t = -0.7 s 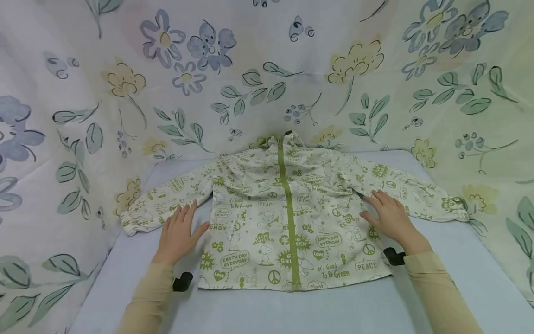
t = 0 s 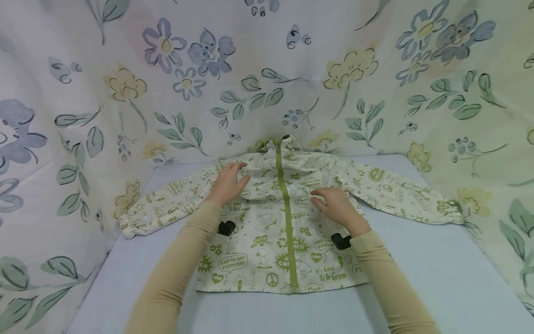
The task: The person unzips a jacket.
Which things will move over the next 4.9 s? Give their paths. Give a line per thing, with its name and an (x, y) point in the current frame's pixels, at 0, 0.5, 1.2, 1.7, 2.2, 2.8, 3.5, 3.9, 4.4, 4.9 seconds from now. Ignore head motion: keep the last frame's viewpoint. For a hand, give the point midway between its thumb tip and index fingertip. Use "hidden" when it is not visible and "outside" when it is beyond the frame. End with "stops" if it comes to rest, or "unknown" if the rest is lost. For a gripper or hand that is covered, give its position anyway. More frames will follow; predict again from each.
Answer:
left hand: (247, 169) (265, 150) (270, 148) (273, 166) (274, 170) (272, 167) (268, 160) (264, 157) (262, 156) (258, 151)
right hand: (311, 198) (295, 197) (290, 199) (285, 184) (277, 175) (275, 175) (275, 176) (276, 179) stops

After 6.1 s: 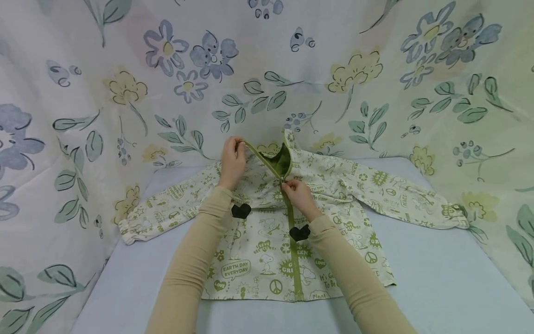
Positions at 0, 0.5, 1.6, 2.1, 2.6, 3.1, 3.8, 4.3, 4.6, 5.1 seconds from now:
left hand: (243, 142) (234, 137) (236, 140) (283, 180) (282, 187) (279, 181) (272, 172) (270, 171) stops
right hand: (282, 187) (282, 192) (289, 195) (288, 195) (288, 196) (287, 195) (286, 199) (288, 204) (288, 204) (290, 208)

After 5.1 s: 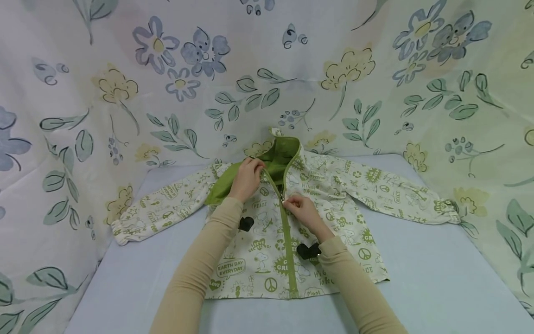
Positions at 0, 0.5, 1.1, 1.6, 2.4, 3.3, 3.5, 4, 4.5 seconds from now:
left hand: (263, 167) (261, 167) (258, 165) (254, 165) (251, 164) (247, 164) (248, 165) (282, 213) (283, 221)
right hand: (284, 206) (284, 209) (284, 215) (285, 219) (286, 225) (288, 234) (288, 234) stops

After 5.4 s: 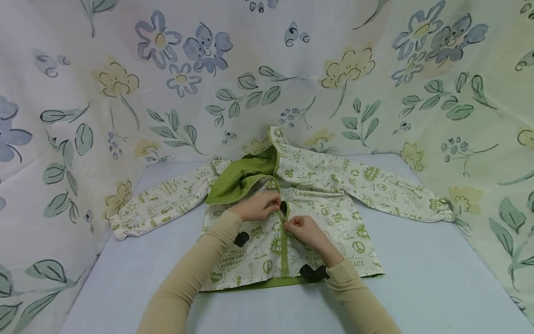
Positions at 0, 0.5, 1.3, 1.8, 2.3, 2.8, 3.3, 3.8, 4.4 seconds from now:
left hand: (278, 210) (274, 204) (270, 195) (265, 189) (261, 186) (259, 184) (259, 184) (254, 182) (259, 187)
right hand: (286, 230) (286, 234) (286, 234) (288, 239) (289, 240) (290, 243) (291, 245) (293, 253) (297, 261)

